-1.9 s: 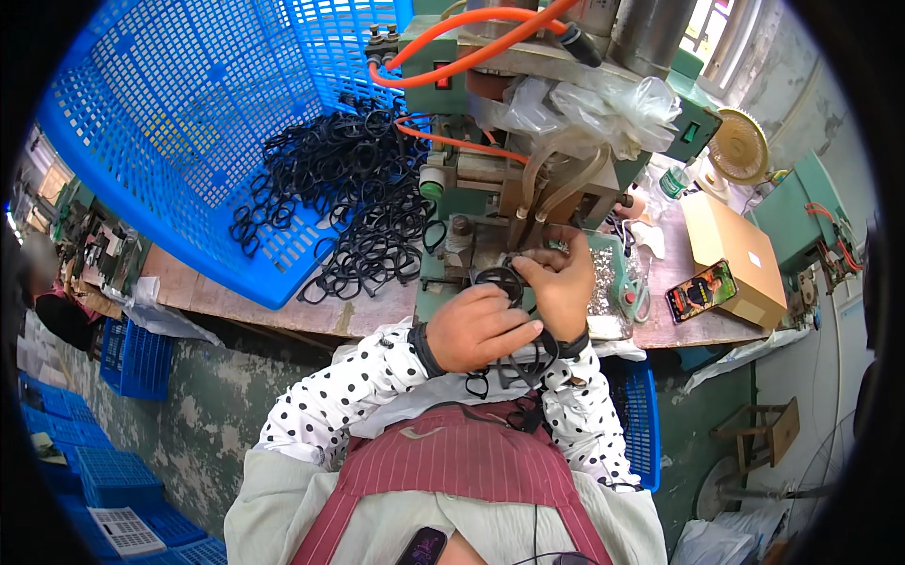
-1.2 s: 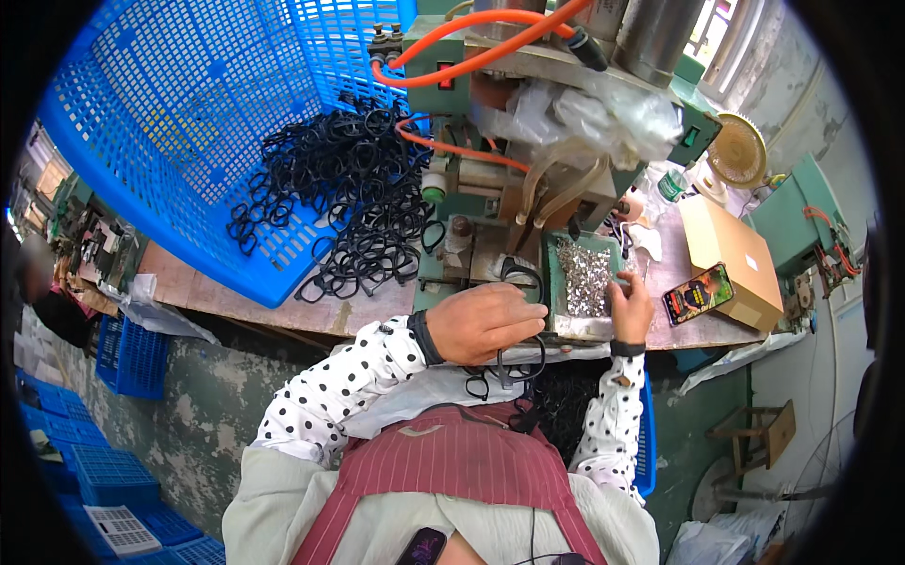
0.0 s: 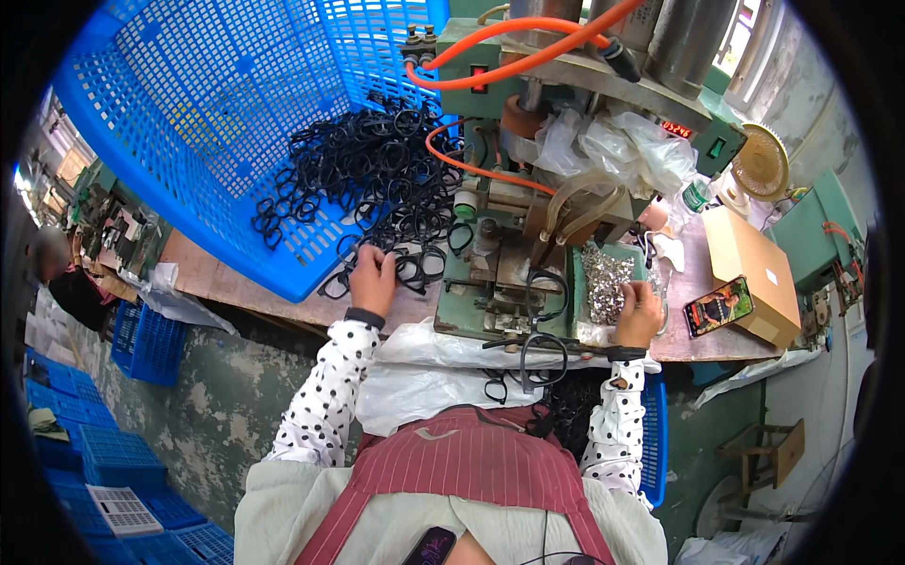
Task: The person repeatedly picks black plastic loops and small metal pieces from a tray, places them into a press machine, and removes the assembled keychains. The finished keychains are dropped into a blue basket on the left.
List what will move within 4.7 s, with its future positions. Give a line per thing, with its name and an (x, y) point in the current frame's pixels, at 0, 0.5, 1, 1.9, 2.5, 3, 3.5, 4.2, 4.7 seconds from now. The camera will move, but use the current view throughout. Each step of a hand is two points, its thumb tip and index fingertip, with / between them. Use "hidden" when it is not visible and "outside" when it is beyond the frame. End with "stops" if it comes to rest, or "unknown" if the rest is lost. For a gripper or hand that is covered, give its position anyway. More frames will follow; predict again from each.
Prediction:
black plastic eyeglass frame: hidden (391, 254) (466, 253) (465, 188) (543, 330) (544, 328) (544, 328) (544, 328) hidden
black plastic eyeglass frame: hidden hidden hidden hidden hidden hidden (358, 251) (463, 281) (502, 317)
left hand: (392, 253)/(383, 260) (391, 260)/(390, 246) (454, 250)/(458, 225) (469, 206)/(475, 190) (528, 337)/(560, 328) (468, 298)/(464, 274) (379, 247)/(373, 239) (460, 279)/(455, 255) (511, 290)/(532, 269)
right hand: (624, 286)/(628, 288) (630, 286)/(631, 283) (559, 270)/(566, 252) (540, 259)/(575, 230) (626, 301)/(638, 294) (626, 288)/(626, 287) (623, 288)/(626, 284) (548, 265)/(572, 239) (545, 261)/(576, 236)

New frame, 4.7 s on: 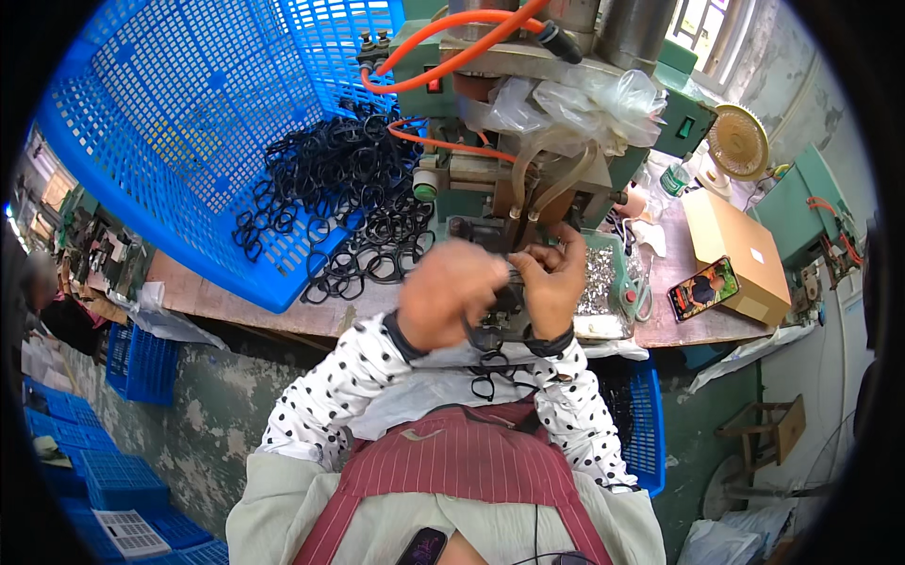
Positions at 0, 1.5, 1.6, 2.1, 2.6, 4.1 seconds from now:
black plastic eyeglass frame: (481, 314) (520, 320) (520, 320) (520, 320) hidden hidden
black plastic eyeglass frame: hidden hidden (343, 253) (450, 270) (439, 185) (427, 181)
left hand: (481, 285)/(498, 262) (353, 262)/(355, 252) (354, 251)/(350, 246) (446, 264)/(448, 251) (435, 203)/(434, 192) (423, 196)/(425, 183)
right hand: (517, 254)/(548, 227) (602, 271)/(603, 268) (594, 269)/(593, 265) (592, 256)/(593, 253) (593, 252)/(595, 247) (527, 263)/(534, 257)

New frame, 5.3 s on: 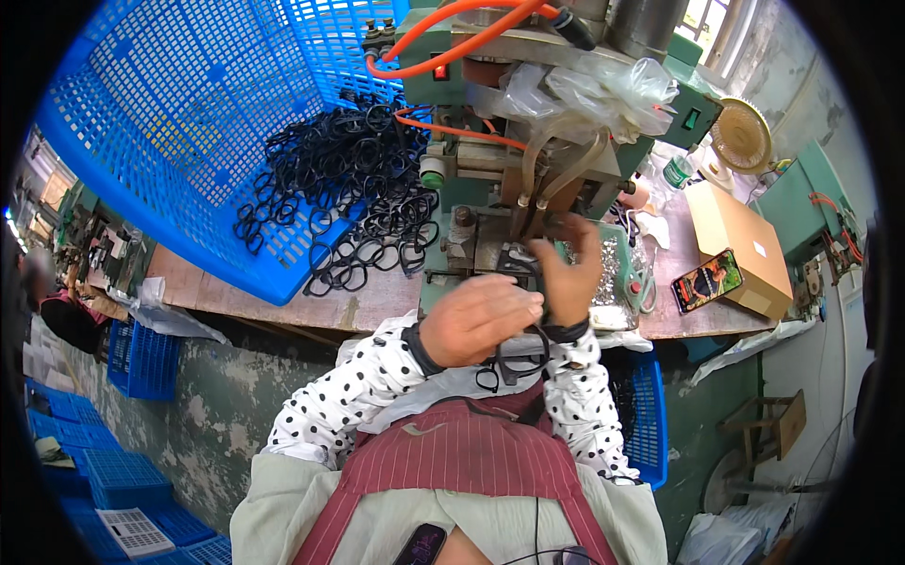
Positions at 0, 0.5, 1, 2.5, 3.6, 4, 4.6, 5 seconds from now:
black plastic eyeglass frame: hidden hidden hidden hidden hidden hidden (433, 247) (528, 323)
left hand: (507, 321)/(535, 307) (516, 326)/(546, 309) (392, 214)/(394, 225) (522, 339)/(549, 322) (379, 165)/(391, 155) (371, 241)/(390, 231) (426, 249)/(427, 231) (512, 328)/(543, 315)
right hand: (543, 241)/(569, 219) (602, 278)/(611, 282) (609, 270)/(611, 266) (557, 246)/(578, 223) (609, 278)/(612, 270) (608, 272)/(609, 264) (527, 260)/(551, 235) (563, 249)/(586, 226)

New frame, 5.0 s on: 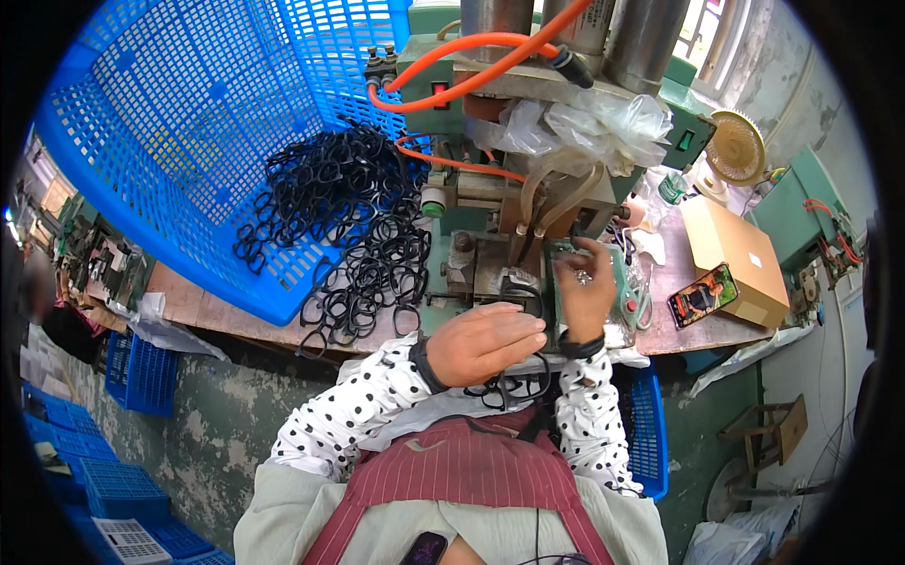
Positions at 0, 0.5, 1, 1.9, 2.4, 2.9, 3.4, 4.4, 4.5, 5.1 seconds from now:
black plastic eyeglass frame: hidden hidden hidden (366, 261) (489, 351) (527, 336) (526, 334) hidden hidden hidden
left hand: (509, 349)/(539, 336) (516, 345)/(547, 331) (344, 290)/(344, 296) (374, 263)/(375, 262) (481, 333)/(500, 316) (513, 347)/(542, 333) (422, 331)/(428, 323) (512, 342)/(538, 322) (517, 345)/(543, 325) (508, 355)/(546, 340)
right hand: (557, 268)/(579, 245) (591, 289)/(597, 286) (605, 284)/(607, 282) (559, 280)/(561, 268) (521, 268)/(550, 245) (597, 312)/(612, 309) (611, 291)/(612, 287) (528, 285)/(550, 257) (527, 286)/(549, 258) (600, 281)/(615, 268)

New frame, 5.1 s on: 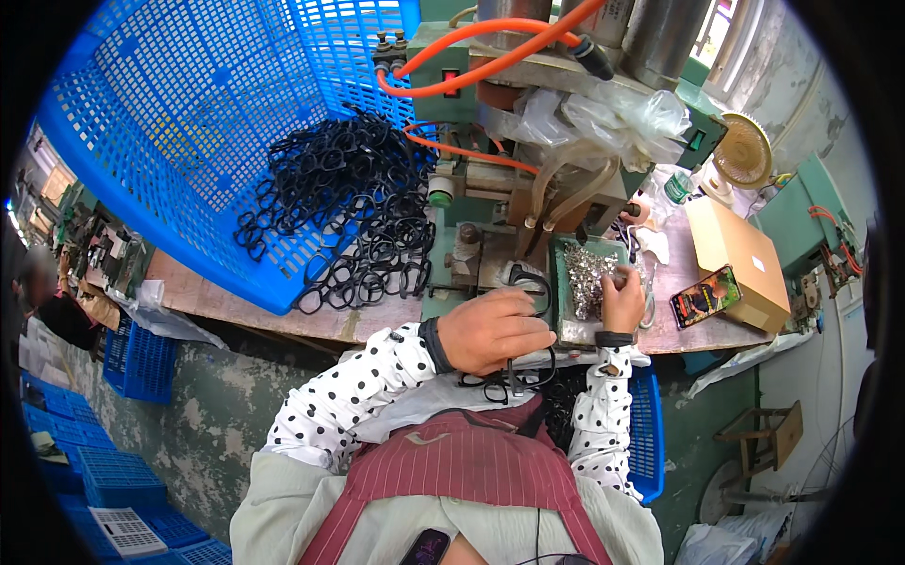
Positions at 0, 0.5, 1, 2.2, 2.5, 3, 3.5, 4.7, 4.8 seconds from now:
black plastic eyeglass frame: hidden hidden hidden (501, 344) (525, 330) (531, 327) (531, 327) hidden hidden
left hand: (511, 349)/(551, 336) (517, 358)/(545, 335) (372, 265)/(376, 272) (488, 330)/(513, 312) (513, 343)/(546, 326) (515, 351)/(541, 332) (363, 247)/(355, 255) (519, 360)/(550, 348) (517, 346)/(550, 336)
right hand: (604, 278)/(619, 266) (607, 281)/(609, 280) (607, 286)/(609, 280) (528, 265)/(554, 239) (599, 282)/(615, 270) (588, 285)/(596, 283) (603, 278)/(606, 273) (529, 263)/(558, 234) (566, 257)/(590, 232)

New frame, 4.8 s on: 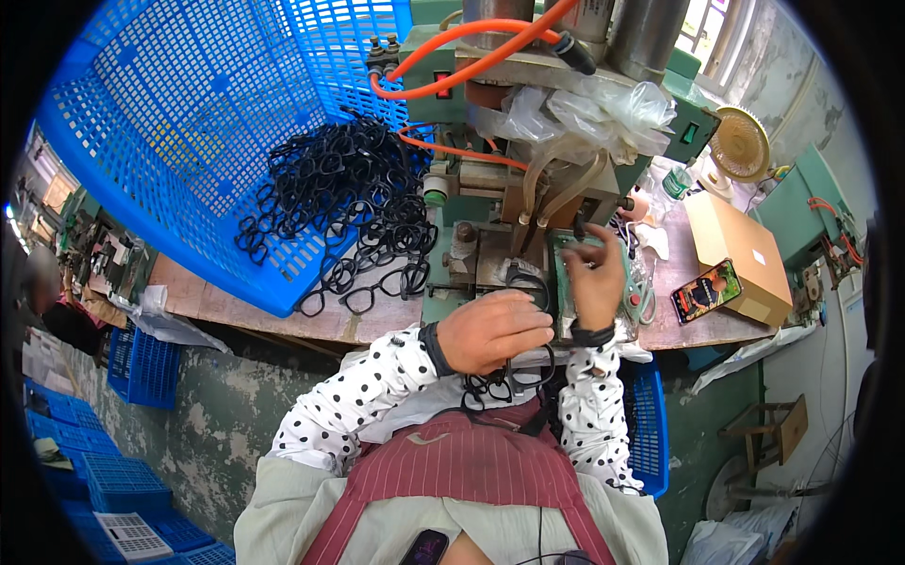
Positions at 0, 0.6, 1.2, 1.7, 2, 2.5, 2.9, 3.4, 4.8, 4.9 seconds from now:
black plastic eyeglass frame: hidden hidden hidden (429, 259) (459, 297) (531, 331) (531, 327) (535, 332) hidden hidden
black plastic eyeglass frame: hidden hidden hidden hidden hidden hidden hidden hidden (522, 344) (483, 341)
left hand: (517, 343)/(549, 332) (510, 343)/(527, 319) (395, 226)/(384, 238) (417, 257)/(413, 246) (461, 289)/(456, 275) (524, 349)/(541, 326) (524, 345)/(539, 322) (400, 213)/(387, 206) (522, 362)/(543, 342) (488, 316)/(508, 300)
right hand: (565, 255)/(588, 229) (601, 277)/(603, 275) (603, 283)/(605, 277) (565, 277)/(563, 264) (526, 270)/(551, 243) (597, 265)/(619, 251) (591, 283)/(598, 281) (606, 272)/(609, 271) (519, 259)/(547, 228) (519, 265)/(546, 234)

